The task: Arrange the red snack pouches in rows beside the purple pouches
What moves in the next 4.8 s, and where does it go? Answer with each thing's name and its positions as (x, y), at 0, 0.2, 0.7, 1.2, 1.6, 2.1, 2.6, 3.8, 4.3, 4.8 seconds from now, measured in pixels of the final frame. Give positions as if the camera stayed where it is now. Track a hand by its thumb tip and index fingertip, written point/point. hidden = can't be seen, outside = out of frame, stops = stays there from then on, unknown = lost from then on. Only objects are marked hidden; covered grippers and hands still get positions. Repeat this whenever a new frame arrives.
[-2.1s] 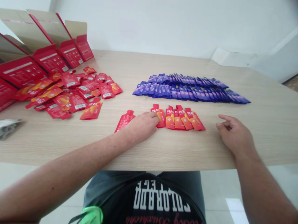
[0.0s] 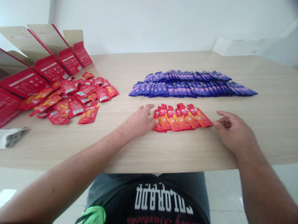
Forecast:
row of red snack pouches: (185, 118) (184, 118) (179, 117) stops
red snack pouch: (157, 121) (158, 120) (163, 117) (162, 114) (162, 115) (160, 118) (160, 118) hidden hidden hidden
red snack pouch: (89, 114) (89, 114) (89, 114) (89, 114) (89, 114) (90, 112) (126, 124) (156, 119) stops
red snack pouch: (112, 91) (112, 91) (112, 91) (112, 91) (112, 91) (112, 91) (112, 91) (112, 91) (116, 94) (132, 117)
red snack pouch: (103, 94) (103, 94) (103, 94) (103, 94) (103, 94) (103, 94) (103, 94) (103, 94) (106, 96) (124, 113)
left hand: (155, 121)/(153, 106) (165, 133)/(162, 110) (172, 131)/(166, 112) (170, 126)/(167, 114) (165, 128)/(162, 113) (95, 118)/(94, 113) (127, 135)/(128, 122) (140, 113)/(140, 102) (123, 97)/(118, 91) (136, 130)/(137, 111)
right hand: (214, 122)/(217, 112) (199, 131)/(205, 108) (188, 127)/(191, 110) (186, 126)/(191, 110) (188, 129)/(195, 110) unknown

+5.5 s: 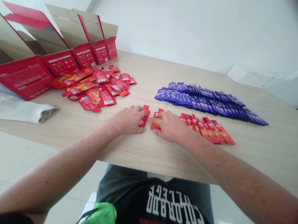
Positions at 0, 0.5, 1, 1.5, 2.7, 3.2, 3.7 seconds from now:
red snack pouch: (156, 121) (170, 124) (177, 124) stops
red snack pouch: (144, 117) (148, 112) (153, 123) (165, 123) (171, 124) stops
small bunch of red snack pouches: hidden hidden (122, 89) (122, 89) (122, 89) (121, 91) (145, 111)
left hand: (143, 128)/(146, 116) (143, 118)/(152, 112) (152, 121)/(156, 120) (164, 122)/(164, 114) (145, 112)/(145, 104) (129, 95)/(124, 86) (149, 121)/(147, 107)
right hand: (155, 129)/(151, 119) (166, 133)/(167, 125) (193, 125)/(191, 113) (220, 136)/(218, 122) unknown

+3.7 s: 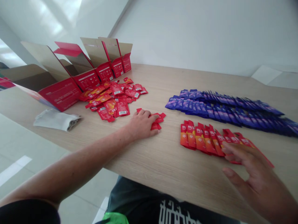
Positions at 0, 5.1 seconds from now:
left hand: (160, 131)/(158, 116) (151, 127)/(150, 112)

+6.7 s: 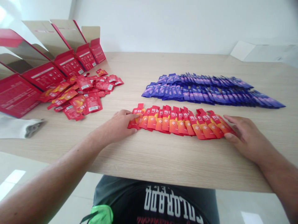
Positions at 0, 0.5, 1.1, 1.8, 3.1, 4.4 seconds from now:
row of red snack pouches: (182, 122) (181, 123) (182, 123) (181, 121) (236, 121) (245, 116)
red snack pouch: (136, 117) (138, 114) (141, 119) (152, 114) hidden hidden
left hand: (135, 128)/(139, 116) (136, 127)/(143, 113) (147, 135)/(145, 113) (163, 133)/(162, 112) (250, 137)/(242, 113) (247, 134)/(246, 109)
right hand: (223, 132)/(224, 116) (221, 134)/(221, 117) (215, 138)/(218, 116) (198, 141)/(202, 117) (248, 137)/(251, 117) (275, 133)/(283, 111)

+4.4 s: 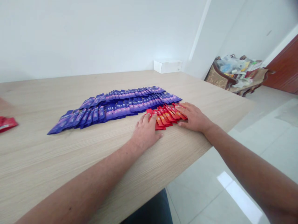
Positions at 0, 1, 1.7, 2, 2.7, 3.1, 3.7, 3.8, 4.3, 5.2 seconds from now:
red snack pouch: hidden hidden hidden hidden hidden hidden hidden hidden (24, 145) (40, 184)
left hand: (161, 134)/(155, 115) (164, 127)/(156, 112) (148, 134)/(144, 116) (110, 149)/(106, 128) outside outside outside (8, 127)/(2, 124) (18, 147)/(18, 138) (42, 207)/(41, 171)
right hand: (177, 125)/(176, 107) (195, 109)/(192, 105) (191, 119)/(190, 124) (188, 121)/(188, 125) (74, 165)/(67, 163) (43, 182)/(29, 185) (48, 179)/(29, 182) (50, 179)/(30, 181) (46, 178)/(30, 178) (45, 188)/(54, 162)

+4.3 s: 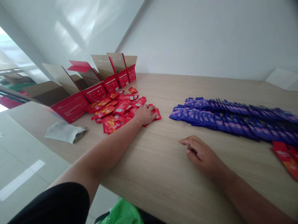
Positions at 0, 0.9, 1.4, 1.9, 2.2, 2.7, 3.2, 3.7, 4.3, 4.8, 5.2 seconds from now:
red snack pouch: (156, 114) (182, 151) (215, 163) (225, 178) stops
red snack pouch: hidden (178, 166) (181, 163) (186, 157) (192, 148) (195, 159) stops
red snack pouch: hidden (157, 158) (164, 160) (172, 162) (172, 162) (172, 162) (166, 163) (173, 143) (167, 149) stops
red snack pouch: hidden (127, 154) (127, 154) (127, 154) (127, 154) (127, 154) (127, 154) (127, 154) (127, 149) (157, 139) (171, 155)
left hand: (156, 114)/(154, 108) (183, 168)/(182, 142) (182, 179)/(184, 145) (186, 173)/(186, 162) (179, 156)/(184, 152) (169, 161)/(173, 138) (164, 173)/(170, 152) (167, 152)/(167, 148) (126, 155)/(123, 141) (150, 147)/(151, 139) (163, 175)/(169, 143)
right hand: (188, 150)/(179, 144) (189, 157)/(186, 139) (215, 158)/(205, 148) (213, 165)/(207, 149) (230, 174)/(223, 159) (233, 187)/(225, 169) (241, 192)/(236, 173) (241, 193)/(235, 176) (240, 196)/(235, 177) (238, 196)/(235, 178) (228, 201)/(224, 174)

